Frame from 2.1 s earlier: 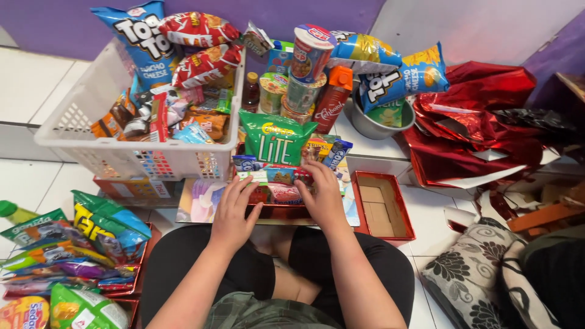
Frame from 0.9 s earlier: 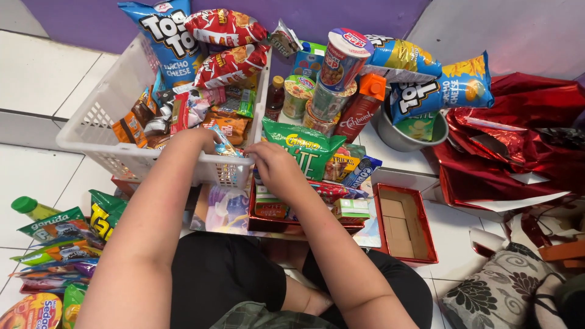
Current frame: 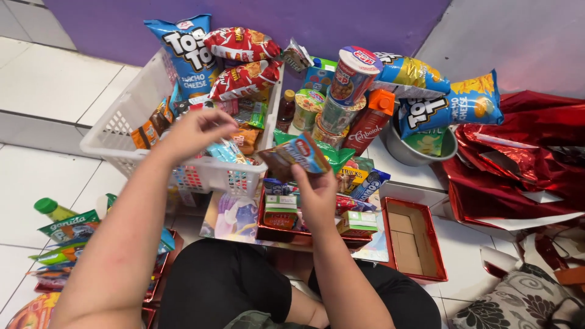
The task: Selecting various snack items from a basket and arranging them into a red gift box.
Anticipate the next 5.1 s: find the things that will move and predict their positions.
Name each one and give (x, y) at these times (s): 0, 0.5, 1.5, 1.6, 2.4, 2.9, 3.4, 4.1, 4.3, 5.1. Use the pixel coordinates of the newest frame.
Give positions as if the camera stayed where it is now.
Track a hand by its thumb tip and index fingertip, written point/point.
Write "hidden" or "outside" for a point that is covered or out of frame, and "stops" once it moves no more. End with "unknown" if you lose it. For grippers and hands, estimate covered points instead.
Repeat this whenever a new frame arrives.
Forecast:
blue and brown snack packet: (296, 156) (304, 168) (311, 165) (312, 161) (275, 243) (313, 264) (330, 236) (332, 184) (307, 184) hidden
red Good Time cookie packet: (195, 123) (195, 123) (215, 131) (217, 125) (242, 144) stops
left hand: (233, 130)/(235, 125) (199, 159)/(185, 153) (222, 129)/(213, 124) (214, 119)/(206, 114) (257, 221)/(262, 211) (300, 276)/(294, 276) (281, 249)/(283, 243) (305, 209)/(301, 189) (296, 188)/(292, 173) (293, 183)/(287, 176)
right hand: (294, 167)/(300, 152) (301, 182)/(306, 166) (308, 179)/(314, 164) (314, 175)/(319, 160) (291, 252)/(285, 238) (313, 275)/(315, 270) (337, 242)/(336, 233) (337, 185)/(334, 179) (318, 185)/(314, 179) (310, 188)/(308, 184)

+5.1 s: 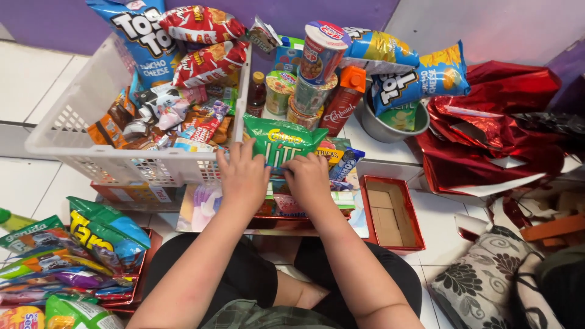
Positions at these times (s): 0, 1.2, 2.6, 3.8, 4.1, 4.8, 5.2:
brown Roma Malkist cracker packet: hidden hidden (288, 244) (293, 212) (265, 213) stops
left hand: (268, 169)/(262, 163) (193, 158)/(185, 148) (272, 241)/(268, 228) (247, 226)/(243, 210) (246, 224)/(243, 209) (248, 219)/(242, 216) (246, 219)/(240, 215)
right hand: (286, 172)/(283, 169) (217, 145)/(212, 146) (291, 253)/(288, 238) (294, 226)/(296, 213) (273, 222)/(272, 210) (274, 220)/(281, 209) (273, 222)/(280, 209)

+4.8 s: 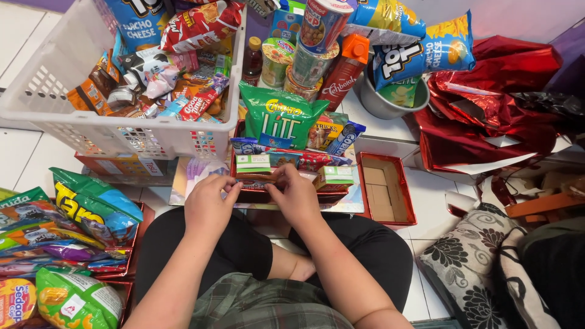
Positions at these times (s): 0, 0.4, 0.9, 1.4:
left hand: (240, 188)/(234, 185) (238, 188)/(232, 184) (237, 190)/(231, 187) (146, 116)/(140, 119)
right hand: (268, 189)/(275, 178) (266, 192)/(274, 179) (265, 191)/(271, 180) (234, 132)/(234, 127)

